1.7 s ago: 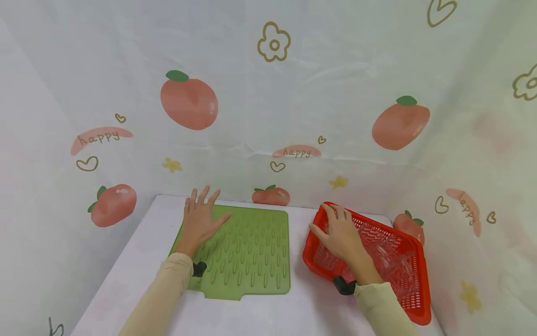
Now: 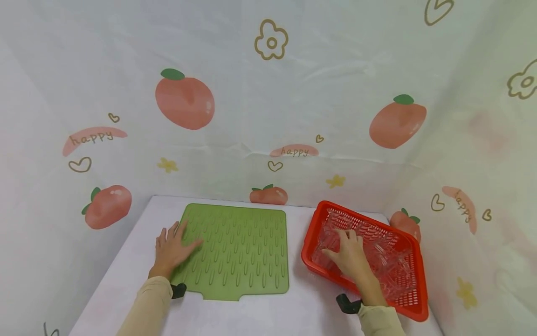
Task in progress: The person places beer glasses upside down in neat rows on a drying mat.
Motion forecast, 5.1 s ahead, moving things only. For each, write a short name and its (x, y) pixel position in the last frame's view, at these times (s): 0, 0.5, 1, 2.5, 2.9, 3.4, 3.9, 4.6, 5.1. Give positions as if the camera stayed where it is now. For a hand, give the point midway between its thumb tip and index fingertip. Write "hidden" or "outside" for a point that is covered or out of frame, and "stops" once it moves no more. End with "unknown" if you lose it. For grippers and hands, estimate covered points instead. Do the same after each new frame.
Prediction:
clear beer glass with handle: (327, 257) (327, 257) (327, 257) (338, 237) (329, 235) (318, 234) (303, 234) (282, 226) (269, 226)
left hand: (189, 231) (190, 239) stops
right hand: (327, 244) (330, 244) (327, 245) (335, 233) (335, 226) (329, 225) (313, 225) (297, 223) (284, 223)

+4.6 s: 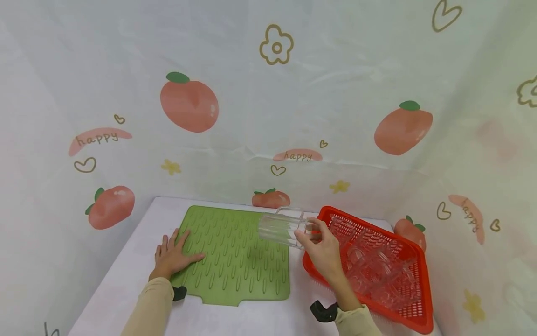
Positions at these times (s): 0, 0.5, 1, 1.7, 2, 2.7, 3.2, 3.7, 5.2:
clear beer glass with handle: (284, 231) (271, 231) (260, 231) (257, 228) (257, 228) (249, 228) (241, 229) (241, 230) (221, 222)
left hand: (192, 244) (191, 244) (192, 244) (192, 243) (192, 234) (220, 214) (225, 214) (231, 220) (219, 219)
right hand: (299, 228) (287, 228) (276, 227) (273, 225) (273, 226) (265, 225) (259, 226) (257, 227) (265, 229)

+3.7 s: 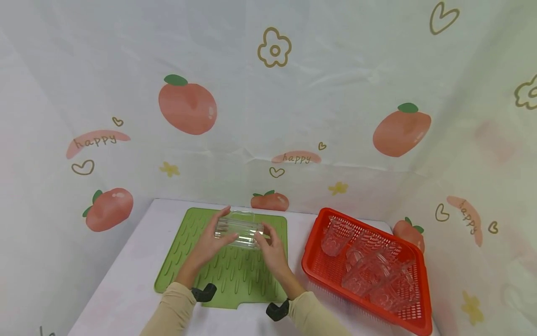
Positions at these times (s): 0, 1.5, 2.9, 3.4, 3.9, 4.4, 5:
clear beer glass with handle: (239, 232) (220, 225) (199, 216) (201, 215) stops
left hand: (230, 222) (218, 221) (203, 214) (205, 211) (204, 208) (201, 208) (193, 218)
right hand: (255, 229) (264, 232) (293, 230) (299, 231) (303, 229) (308, 226) (313, 223)

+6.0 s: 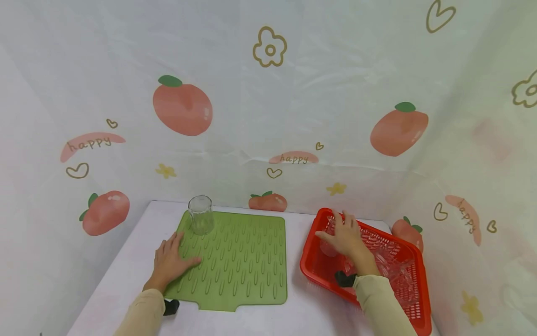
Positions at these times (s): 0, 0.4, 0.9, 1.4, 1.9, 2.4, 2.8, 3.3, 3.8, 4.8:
clear beer glass with handle: (331, 242) (331, 242) (331, 242) (332, 239) (332, 239) (330, 238) (330, 233) (330, 230) (324, 227) (296, 228)
right hand: (324, 223) (326, 223) (326, 226) (328, 230) (329, 232) (330, 230) (330, 227) (331, 223) (325, 220) (301, 221)

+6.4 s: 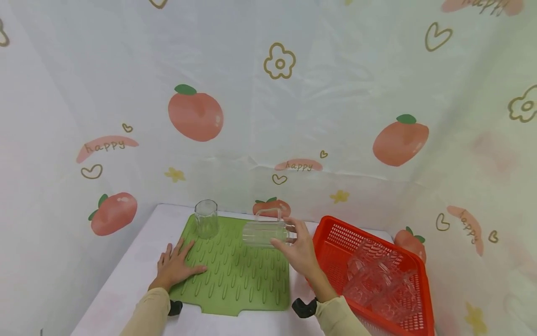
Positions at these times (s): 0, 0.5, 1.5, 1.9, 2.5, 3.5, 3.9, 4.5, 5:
clear beer glass with handle: (265, 234) (259, 235) (246, 237) (245, 241) (243, 241) (238, 241) (237, 240) (237, 237) (237, 233)
left hand: (196, 256) (196, 256) (195, 257) (190, 247) (198, 237) (226, 231) (229, 229) (229, 228) (229, 225)
right hand: (275, 231) (271, 232) (259, 235) (258, 237) (256, 238) (253, 238) stops

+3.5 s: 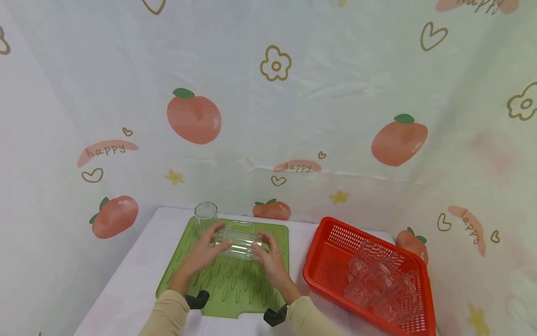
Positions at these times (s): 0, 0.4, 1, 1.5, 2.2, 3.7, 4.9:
clear beer glass with handle: (237, 243) (236, 242) (236, 239) (236, 235) (234, 229) (242, 225) (243, 226)
left hand: (225, 233) (228, 231) (227, 229) (228, 227) (235, 227) (247, 220) (248, 219)
right hand: (252, 239) (251, 238) (246, 240) (248, 240) (254, 242) (281, 238) (287, 240)

